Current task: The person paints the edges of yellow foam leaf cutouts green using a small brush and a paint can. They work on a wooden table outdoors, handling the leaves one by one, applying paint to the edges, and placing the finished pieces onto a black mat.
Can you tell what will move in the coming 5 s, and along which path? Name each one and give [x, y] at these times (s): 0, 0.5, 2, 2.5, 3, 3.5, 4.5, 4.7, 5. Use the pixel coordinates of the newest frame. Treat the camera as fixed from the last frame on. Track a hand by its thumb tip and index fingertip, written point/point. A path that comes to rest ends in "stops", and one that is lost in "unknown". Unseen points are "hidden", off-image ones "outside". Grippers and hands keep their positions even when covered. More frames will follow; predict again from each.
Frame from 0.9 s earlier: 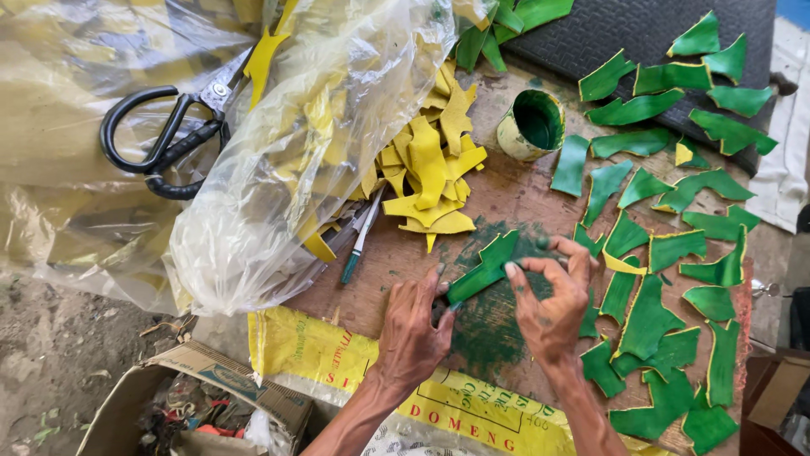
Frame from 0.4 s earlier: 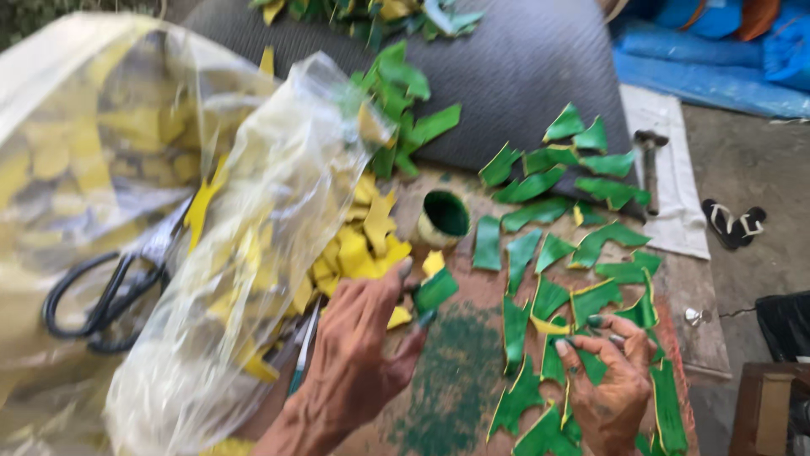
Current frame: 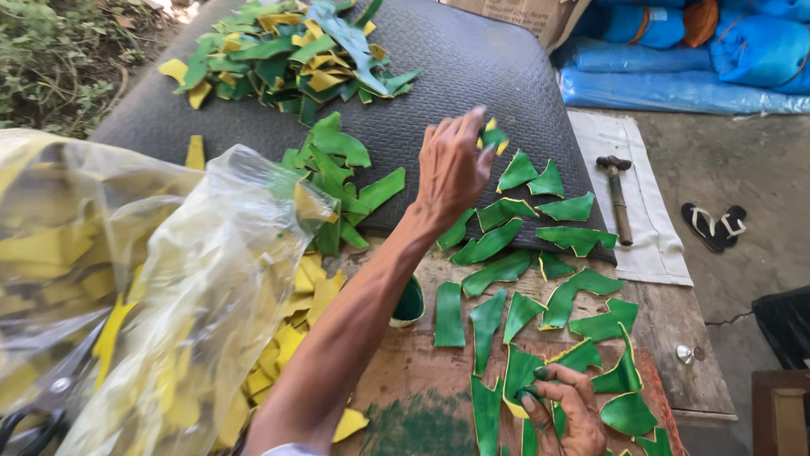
narrow green foam cutout with yellow edges: [494, 136] [487, 162] [474, 169] stops
long bright green foam cutout: [377, 194] [377, 194] outside outside outside outside outside outside [386, 450]
pronged green foam cutout: hidden hidden [410, 256] [410, 256] [403, 246] [354, 253] stops
wide curved green foam cutout: [337, 139] [337, 139] [337, 139] [337, 139] [337, 139] [341, 139] [366, 194] stops
clear plastic bag of yellow cutouts: [146, 291] [146, 291] [146, 291] [146, 291] [146, 291] [146, 291] [64, 323] [74, 343] [74, 343]
small green paint dauber: [529, 391] [531, 394] [519, 417] [516, 423] [529, 415] [536, 410] [550, 408] [533, 417] [476, 445]
left hand: [489, 153]/[479, 110] [478, 200]/[471, 178] [402, 414]/[413, 397] [384, 231]/[394, 219] [380, 230]/[401, 226] [340, 174]/[343, 161] [264, 230]/[265, 223] [320, 267]/[317, 250] outside
right hand: [524, 397]/[534, 387] [537, 404]/[542, 391] [526, 427]/[527, 410] [518, 431]/[519, 415] [535, 425]/[538, 412] [544, 421]/[546, 406] [559, 418]/[558, 404] [540, 427]/[540, 413] [479, 454]/[481, 440]

